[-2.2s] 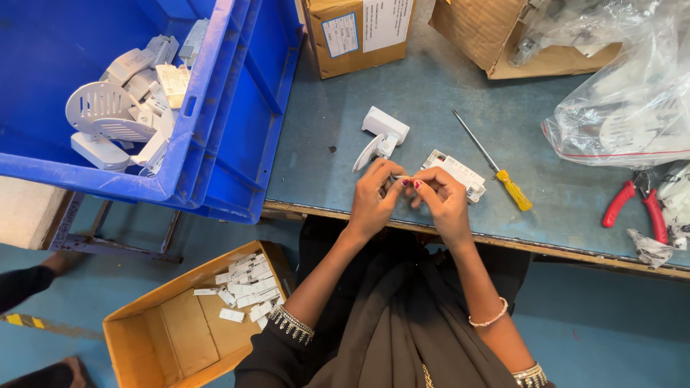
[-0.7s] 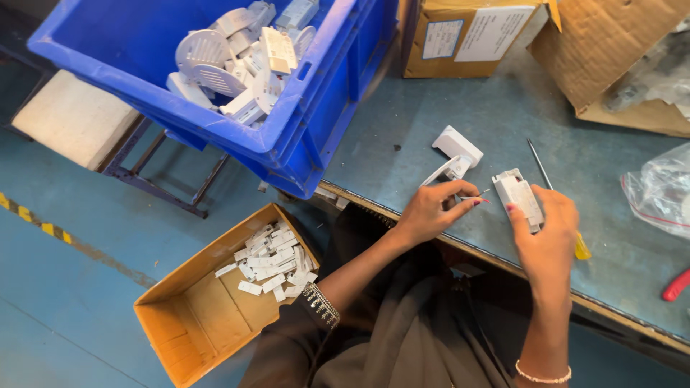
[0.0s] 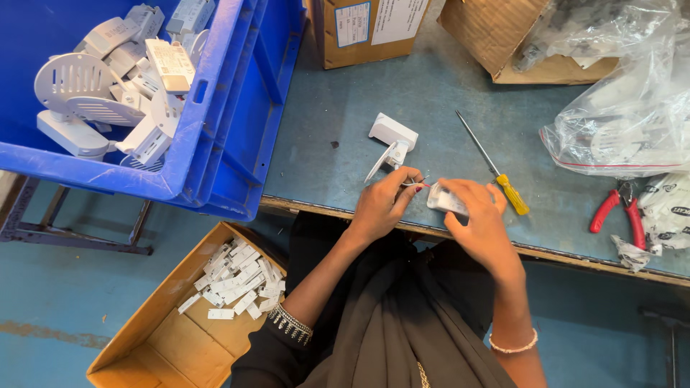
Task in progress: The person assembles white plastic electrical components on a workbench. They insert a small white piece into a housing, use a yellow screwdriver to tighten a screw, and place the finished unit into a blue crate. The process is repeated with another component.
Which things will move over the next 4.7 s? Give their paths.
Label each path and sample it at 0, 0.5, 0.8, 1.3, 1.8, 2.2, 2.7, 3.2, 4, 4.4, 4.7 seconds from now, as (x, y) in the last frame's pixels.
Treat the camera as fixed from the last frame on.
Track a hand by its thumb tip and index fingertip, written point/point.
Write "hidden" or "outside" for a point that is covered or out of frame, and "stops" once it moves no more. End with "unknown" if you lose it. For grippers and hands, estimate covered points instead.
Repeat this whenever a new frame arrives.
yellow-handled screwdriver: (500, 177) (500, 177) (600, 189) (508, 223) (591, 224) (535, 197) (520, 192) (517, 195) (452, 201) (457, 206) (463, 203)
left hand: (417, 189)/(417, 178) (421, 194)/(419, 186) (423, 194)/(421, 187) (426, 196)/(422, 187) (425, 190)/(423, 181) (427, 188)/(422, 180) (424, 189)/(420, 180) (423, 189)/(419, 180) (422, 186)/(418, 177) (415, 186)/(416, 176) (435, 180)/(440, 184)
right hand: (448, 215)/(444, 184) (505, 198)/(521, 174) (624, 190)/(629, 191) (452, 211)/(464, 180) outside/(616, 236) (627, 184)/(570, 214) (607, 177)/(558, 210) (607, 178)/(560, 211) (427, 183)/(429, 179) (440, 183)/(441, 184) (446, 177)/(445, 176)

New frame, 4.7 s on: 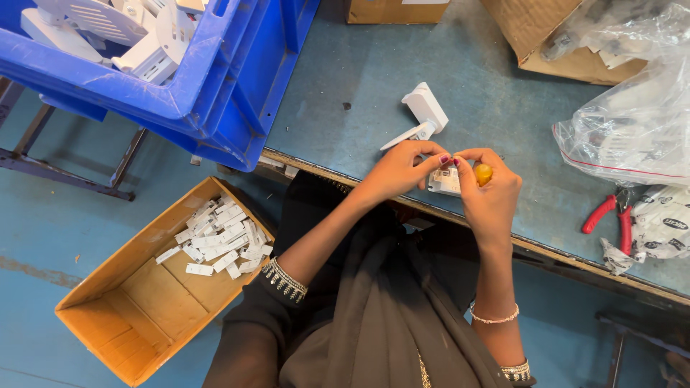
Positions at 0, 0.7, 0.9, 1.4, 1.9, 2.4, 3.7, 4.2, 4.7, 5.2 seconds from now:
white track mount with slotted disc and wires: (423, 119) (426, 124) (426, 124) (422, 120) (434, 124) (430, 127) (427, 120) (426, 121) (430, 118) (436, 124)
white rectangular LED driver: (451, 182) (451, 182) (451, 182) (451, 182) (451, 182) (457, 182) (467, 178) stops
yellow-handled screwdriver: (481, 183) (478, 194) (480, 196) (484, 197) (484, 198) (490, 200) (548, 159) (542, 155) (538, 156) (546, 174)
left hand: (448, 160)/(451, 166) (448, 157)/(454, 161) (450, 153)/(459, 151) (445, 163)/(445, 157) (443, 173)/(444, 164) (437, 168)/(435, 165) (435, 166)/(434, 161) (435, 167)/(432, 161) (438, 168)/(435, 163) (441, 171)/(439, 165)
right hand: (460, 159)/(459, 157) (461, 162)/(461, 164) (459, 163)/(458, 166) (464, 166)/(462, 168) (464, 170)/(461, 172) (464, 175)/(462, 176) (650, 152)/(569, 176) (633, 134)/(564, 167) (625, 134)/(562, 165) (638, 162)/(575, 184)

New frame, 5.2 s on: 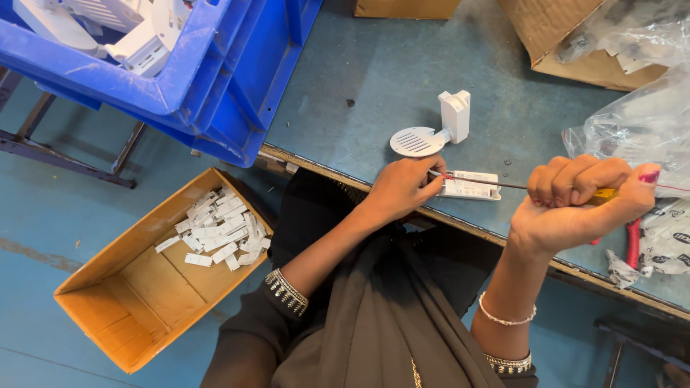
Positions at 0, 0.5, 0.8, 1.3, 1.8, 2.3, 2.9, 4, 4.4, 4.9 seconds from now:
white rectangular LED driver: (470, 185) (470, 185) (470, 185) (470, 185) (470, 185) (470, 185) (470, 185) (470, 185) (465, 194) (455, 195)
yellow-handled screwdriver: (555, 191) (557, 182) (548, 171) (541, 168) (539, 166) (538, 168) (536, 166) (564, 206) (502, 228) (624, 278)
right hand: (659, 184)/(586, 203) (668, 175)/(585, 193) (646, 145)/(579, 181) (631, 138)/(571, 177) (624, 139)/(567, 178) (625, 141)/(564, 180) (622, 139)/(562, 176) (531, 191)/(540, 181) (479, 217)/(496, 192) (684, 288)/(655, 259)

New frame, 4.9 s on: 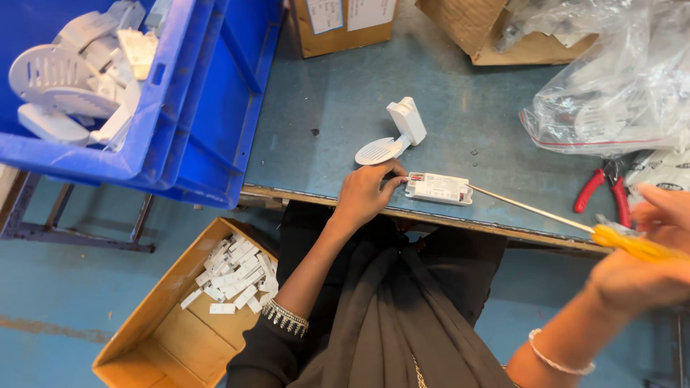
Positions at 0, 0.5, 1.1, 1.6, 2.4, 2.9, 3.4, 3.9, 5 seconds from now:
yellow-handled screwdriver: (596, 232) (523, 176) (520, 170) (500, 165) stops
clear zip bag of small parts: (606, 81) (606, 81) (606, 81) (616, 94) (597, 58) (589, 51) (573, 54) (591, 53) (573, 82)
right hand: (633, 226)/(612, 206) (500, 189)/(510, 170) (496, 185)/(519, 169) (597, 156)/(622, 132) (602, 9)/outside outside outside outside (551, 216)/(551, 209)

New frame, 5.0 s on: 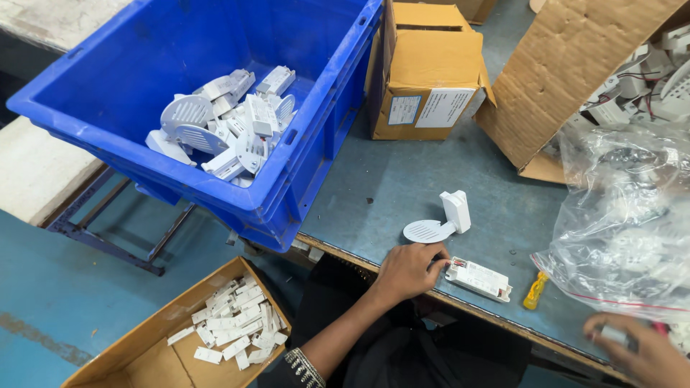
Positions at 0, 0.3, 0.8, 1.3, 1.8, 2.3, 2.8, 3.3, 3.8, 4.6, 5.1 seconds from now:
clear zip bag of small parts: (620, 224) (620, 224) (620, 224) (666, 219) (624, 234) stops
handful of small grey plastic covers: (615, 335) (567, 268) (505, 197) (509, 200) stops
small grey terminal cover: hidden hidden hidden (532, 229) (529, 227) (486, 265) (490, 272) (462, 263) (495, 262) (521, 267) (525, 266)
right hand: (589, 339)/(588, 331) (551, 277)/(551, 268) (502, 214)/(508, 187) (589, 252)/(591, 239) (522, 227)/(529, 215) (481, 273)/(486, 251) (484, 278)/(487, 256) (457, 270)/(456, 248) (495, 270)/(495, 247) (517, 278)/(525, 256) (521, 276)/(536, 255)

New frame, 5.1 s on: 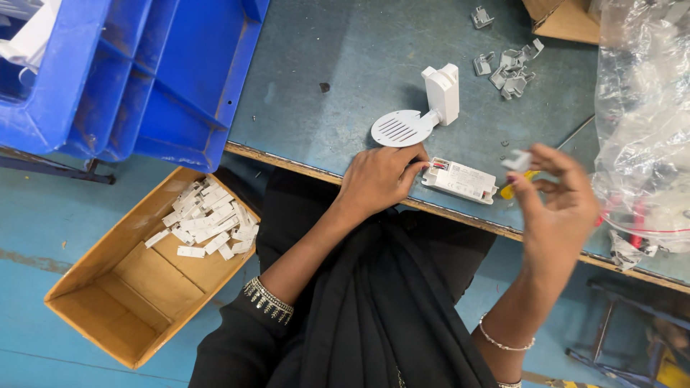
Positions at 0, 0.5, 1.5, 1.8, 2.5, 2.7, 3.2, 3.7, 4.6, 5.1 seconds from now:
white track mount with slotted disc and wires: (424, 112) (423, 110) (424, 104) (420, 111) (424, 129) (423, 124) (425, 117) (425, 118) (425, 134) (453, 152)
white rectangular LED driver: (459, 181) (459, 181) (454, 177) (448, 183) (452, 187) (452, 184) (451, 174) (452, 174) (472, 180) (535, 110)
small grey terminal cover: (516, 162) (453, 168) (441, 161) (436, 171) (434, 194) (433, 191) (436, 186) (438, 182) (446, 183) hidden
left hand: (425, 164)/(421, 161) (425, 162)/(420, 160) (423, 157)/(420, 152) (425, 168)/(423, 160) (423, 194)/(433, 171) (423, 187)/(432, 171) (435, 185)/(435, 163) (432, 188)/(437, 166) (440, 204)/(443, 173) (470, 126)/(472, 120)
right hand: (510, 176)/(535, 149) (442, 179)/(454, 152) (440, 166)/(445, 149) (436, 176)/(441, 159) (434, 200)/(456, 178) (436, 196)/(456, 177) (432, 186)/(449, 167) (442, 188)/(454, 167) (503, 175)/(499, 167) (556, 169)/(529, 149)

